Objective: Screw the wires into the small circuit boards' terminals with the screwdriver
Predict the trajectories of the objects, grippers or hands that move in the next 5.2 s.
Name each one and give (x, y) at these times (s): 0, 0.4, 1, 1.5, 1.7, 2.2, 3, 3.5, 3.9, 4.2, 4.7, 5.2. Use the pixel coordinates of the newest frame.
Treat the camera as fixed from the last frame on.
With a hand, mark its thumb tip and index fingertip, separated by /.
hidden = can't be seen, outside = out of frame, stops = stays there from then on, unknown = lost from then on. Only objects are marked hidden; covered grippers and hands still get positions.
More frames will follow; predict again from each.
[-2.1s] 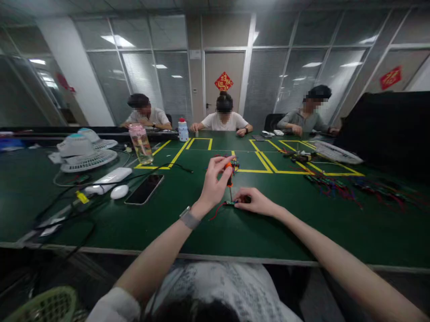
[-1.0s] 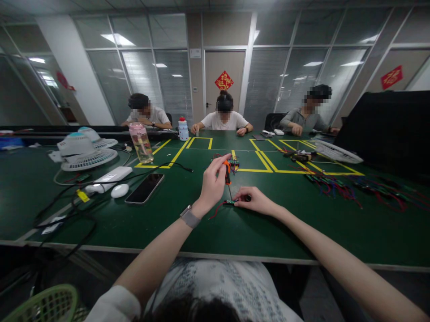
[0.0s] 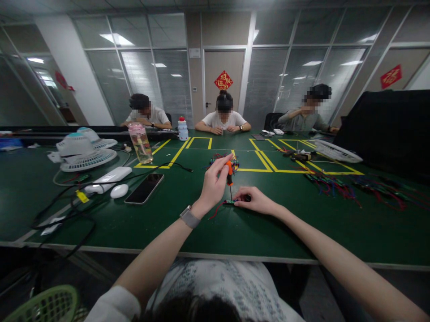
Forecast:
left hand: (228, 166)/(234, 155) (228, 165)/(235, 159) (226, 165)/(234, 155) (227, 165)/(235, 156) (233, 168)/(236, 158) (235, 169)/(236, 161) (228, 165)/(232, 153) (231, 167)/(236, 156) (227, 165)/(235, 156) (235, 168)/(236, 165) (234, 167)/(236, 161) (234, 168)/(237, 162)

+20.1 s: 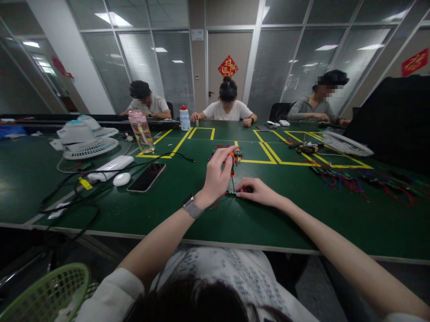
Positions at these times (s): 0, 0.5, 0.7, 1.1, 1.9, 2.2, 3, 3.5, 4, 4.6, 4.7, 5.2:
left hand: (232, 155)/(240, 148) (232, 156)/(241, 148) (235, 157)/(239, 149) (233, 156)/(240, 147) (233, 156)/(240, 148) (239, 159)/(241, 152) (234, 156)/(239, 147) (239, 159)/(241, 152) (240, 159)/(241, 153) (239, 159)/(241, 154) (233, 156)/(241, 150) (232, 156)/(241, 147)

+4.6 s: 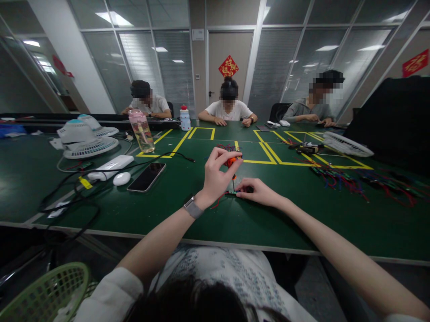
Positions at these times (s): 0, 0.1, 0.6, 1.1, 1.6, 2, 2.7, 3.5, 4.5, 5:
orange and black screwdriver: (233, 173) (233, 172) (233, 171) (233, 171) (232, 171) (234, 172) (231, 170) (225, 169) (227, 184) (228, 185)
left hand: (239, 159)/(241, 154) (233, 156)/(241, 150) (232, 156)/(241, 147) (231, 156)/(240, 146) (231, 156)/(239, 145) (234, 157)/(241, 148) (233, 157)/(236, 146) (226, 153)/(226, 144) (228, 197)/(230, 190) (227, 194)/(226, 191)

